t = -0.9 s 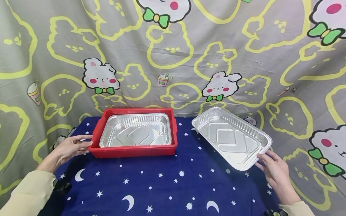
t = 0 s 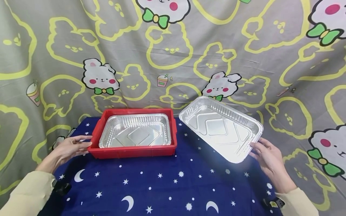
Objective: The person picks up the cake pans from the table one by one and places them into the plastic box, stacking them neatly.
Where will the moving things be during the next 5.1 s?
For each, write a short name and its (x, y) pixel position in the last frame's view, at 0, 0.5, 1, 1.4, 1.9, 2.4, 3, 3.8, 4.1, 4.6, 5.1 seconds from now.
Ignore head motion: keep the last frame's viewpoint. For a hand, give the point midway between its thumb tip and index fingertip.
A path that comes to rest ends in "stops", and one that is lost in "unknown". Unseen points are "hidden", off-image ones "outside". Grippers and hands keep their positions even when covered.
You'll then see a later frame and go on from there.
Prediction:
rectangular aluminum foil cake pan: (221, 129) (210, 127) (197, 126) (187, 127) (178, 126) (170, 126) (159, 125) (152, 124) (147, 125) (142, 126) (138, 128)
right hand: (253, 141) (245, 136) (234, 132) (223, 131) (214, 128) (207, 125) (195, 119) (184, 116) (180, 116) (174, 116) (170, 117)

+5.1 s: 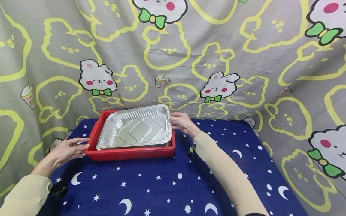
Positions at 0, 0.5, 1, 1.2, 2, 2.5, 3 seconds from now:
left hand: (88, 145) (88, 145) (88, 145) (88, 145) (89, 145) (89, 144) (81, 139)
right hand: (168, 118) (165, 120) (165, 120) (165, 121) (167, 122) (172, 122) (181, 120)

